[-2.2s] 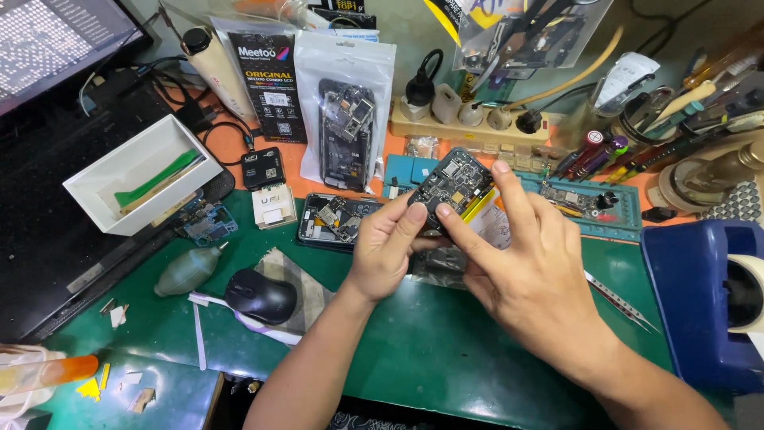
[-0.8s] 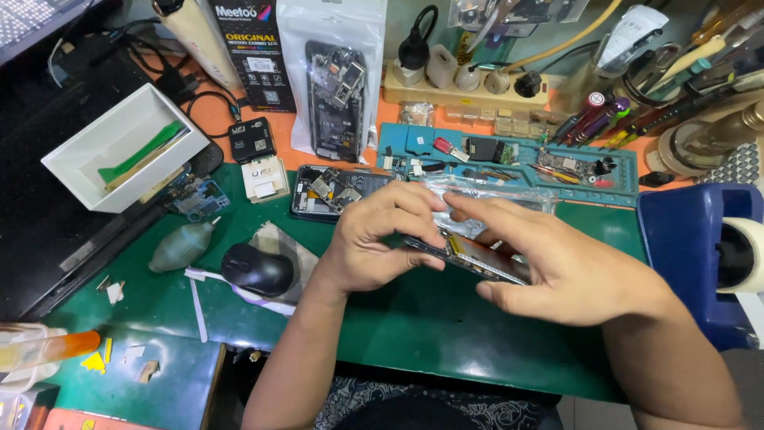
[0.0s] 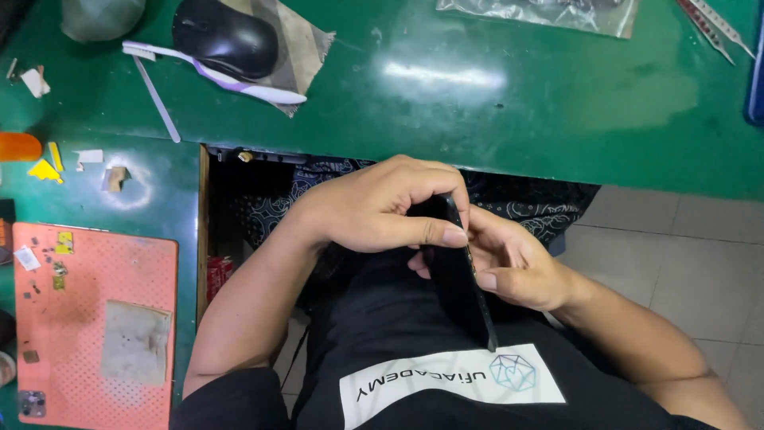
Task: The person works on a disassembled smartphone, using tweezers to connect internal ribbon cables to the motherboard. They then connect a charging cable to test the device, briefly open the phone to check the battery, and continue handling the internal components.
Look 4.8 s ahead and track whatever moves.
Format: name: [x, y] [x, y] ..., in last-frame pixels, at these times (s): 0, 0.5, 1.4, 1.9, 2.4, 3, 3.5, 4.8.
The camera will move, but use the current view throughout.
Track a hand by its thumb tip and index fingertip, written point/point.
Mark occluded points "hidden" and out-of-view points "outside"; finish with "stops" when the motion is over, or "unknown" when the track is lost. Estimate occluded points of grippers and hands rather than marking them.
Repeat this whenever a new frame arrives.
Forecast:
black smartphone with open back: [463, 275] [483, 338] [485, 346] [480, 336] [476, 328] [475, 333] [477, 332] [467, 215]
left hand: [462, 238]/[463, 231] [497, 313]/[491, 294] [506, 329]/[493, 305] [502, 318]/[493, 297] [498, 310]/[491, 291] [501, 316]/[491, 295] [501, 315]/[494, 294] [438, 172]/[437, 175]
right hand: [478, 277]/[429, 225] [507, 346]/[452, 273] [511, 355]/[454, 283] [505, 344]/[452, 275] [501, 331]/[454, 270] [500, 335]/[451, 265] [501, 333]/[453, 268] [539, 269]/[484, 238]

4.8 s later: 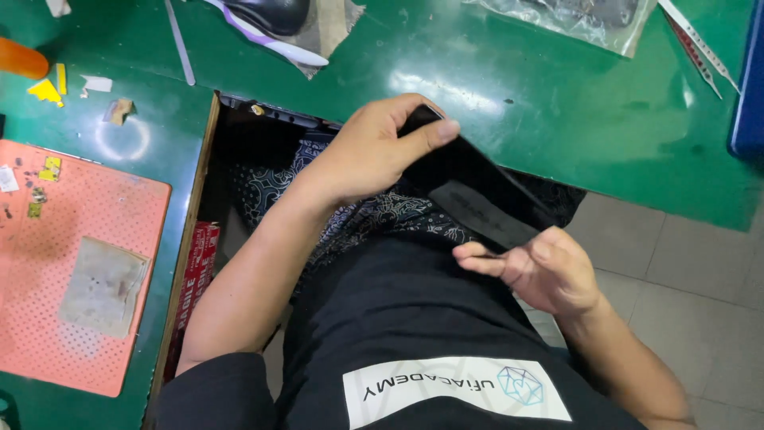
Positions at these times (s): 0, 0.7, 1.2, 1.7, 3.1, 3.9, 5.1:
black smartphone with open back: [477, 185] [555, 112] [511, 38] [489, 32] [446, 27] [446, 28] [451, 23]
left hand: [458, 132]/[453, 142] [558, 154]/[588, 142] [530, 87]/[548, 73] [489, 64]/[517, 53] [465, 71]/[465, 33] [472, 73]/[479, 72] [478, 63]/[487, 44]
right hand: [541, 245]/[488, 216] [602, 181]/[586, 168] outside [761, 239]/[762, 239] outside unknown

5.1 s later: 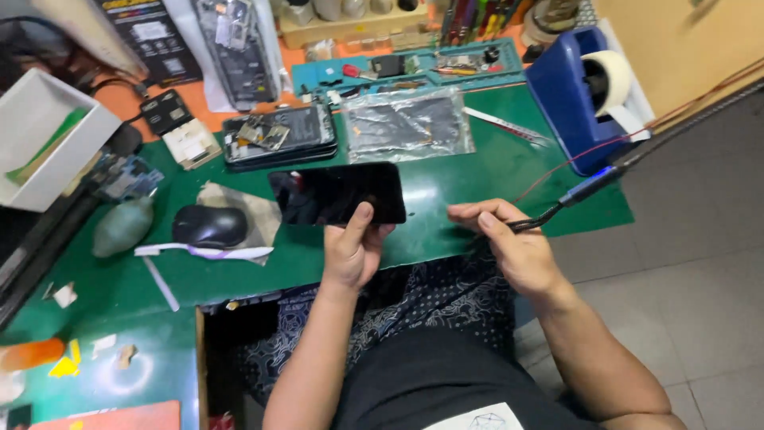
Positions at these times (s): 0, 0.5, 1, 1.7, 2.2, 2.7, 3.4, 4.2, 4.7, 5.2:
black smartphone with open back: [338, 195] [340, 196] [345, 199] [344, 202] [345, 203] [368, 217] [371, 216] [374, 206] stops
braided multi-head charging cable with blue LED: [567, 201] [568, 176] [563, 174] [558, 184] [557, 188] [563, 180] [562, 177] stops
left hand: [368, 208]/[367, 196] [362, 208]/[362, 190] [367, 213]/[362, 189] [378, 218]/[373, 197] [382, 223]/[376, 202] [412, 221]/[413, 227] [412, 225]/[413, 224] [413, 220]/[411, 226] [409, 223]/[409, 218] [406, 222]/[408, 218]
right hand: [487, 212]/[468, 214] [468, 204]/[444, 195] [444, 202]/[436, 194] [428, 197]/[425, 193] [426, 202]/[422, 198] [431, 219]/[434, 211] [429, 221]/[430, 211] [436, 212]/[439, 206] stops

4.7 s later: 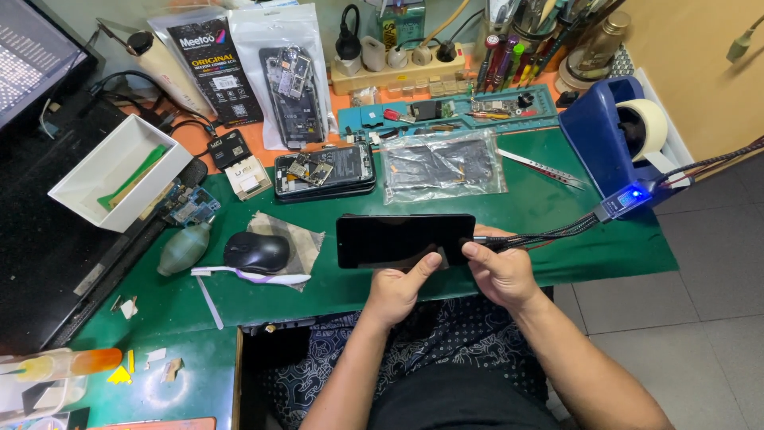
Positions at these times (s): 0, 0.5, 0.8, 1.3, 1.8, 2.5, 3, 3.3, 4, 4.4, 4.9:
left hand: [439, 259]/[439, 253] [436, 258]/[438, 254] [437, 256]/[438, 256] [436, 256]/[438, 256] [436, 256]/[437, 259] [435, 258]/[437, 258] [434, 259]/[435, 259] [436, 259]/[436, 259] [434, 261]/[434, 267] [433, 261]/[434, 259] [433, 262]/[406, 279]

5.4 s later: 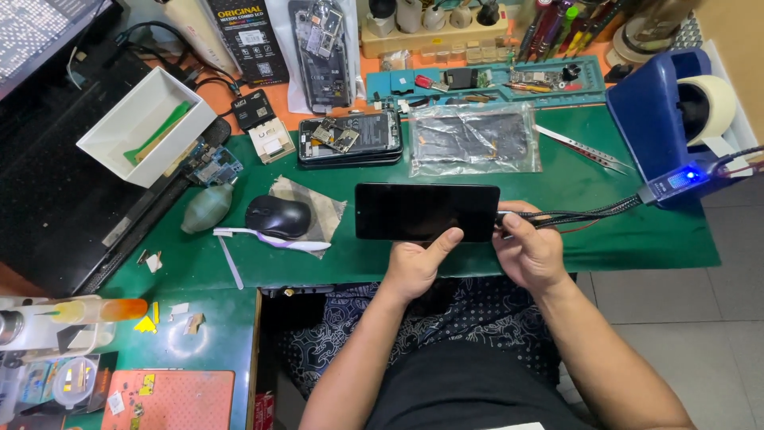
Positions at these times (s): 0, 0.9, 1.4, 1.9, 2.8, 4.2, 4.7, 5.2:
black smartphone with open back: [427, 213] [422, 212] [424, 223] [434, 183] [413, 73] outside outside outside
braided multi-head charging cable with blue LED: [635, 201] [629, 193] [631, 195] [623, 121] [665, 20] outside outside outside
left hand: [453, 236]/[453, 223] [463, 236]/[432, 252] [459, 237]/[463, 230] [432, 156]/[475, 160] [458, 17]/[463, 64] outside outside outside
right hand: [498, 219]/[491, 211] [501, 218]/[495, 212] [573, 321]/[556, 287] [609, 226]/[629, 120] [684, 267]/[672, 234] outside [633, 4]/outside outside

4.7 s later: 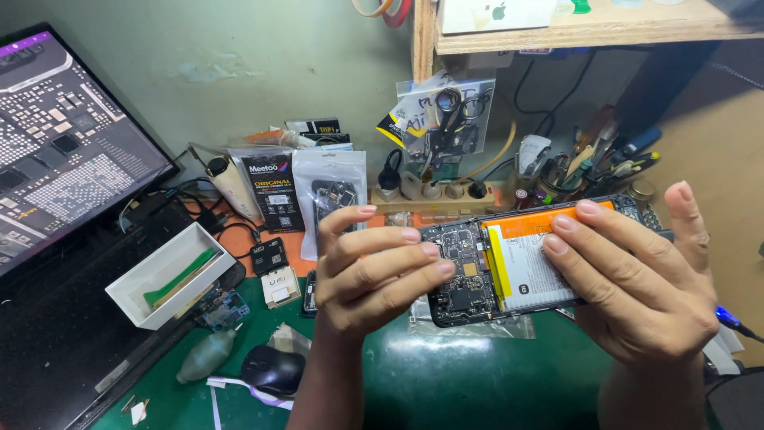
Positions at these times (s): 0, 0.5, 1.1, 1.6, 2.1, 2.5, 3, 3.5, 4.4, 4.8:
black smartphone with open back: [519, 263] [515, 269] [511, 270] [509, 281] [498, 293] [489, 278] [437, 228] [442, 234] [437, 237] [370, 252]
braided multi-head charging cable with blue LED: [725, 318] [717, 316] [710, 317] [706, 313] [698, 330] [690, 332] [594, 285] [568, 291] [584, 318] [624, 423]
left hand: [436, 262]/[450, 268] [434, 257]/[447, 264] [440, 266]/[458, 264] [458, 280]/[474, 278] [436, 286]/[455, 268] [475, 289]/[491, 253] [373, 214]/[366, 179] [380, 213]/[366, 175] [373, 210]/[378, 191] [286, 239]/[272, 191]
right hand: [572, 296]/[547, 244] [576, 293]/[537, 253] [561, 282]/[535, 251] [566, 285]/[528, 258] [549, 297]/[541, 262] [524, 315]/[542, 249] [541, 285]/[572, 247] [546, 284]/[563, 269] [543, 295]/[563, 288] [643, 387]/[637, 357]

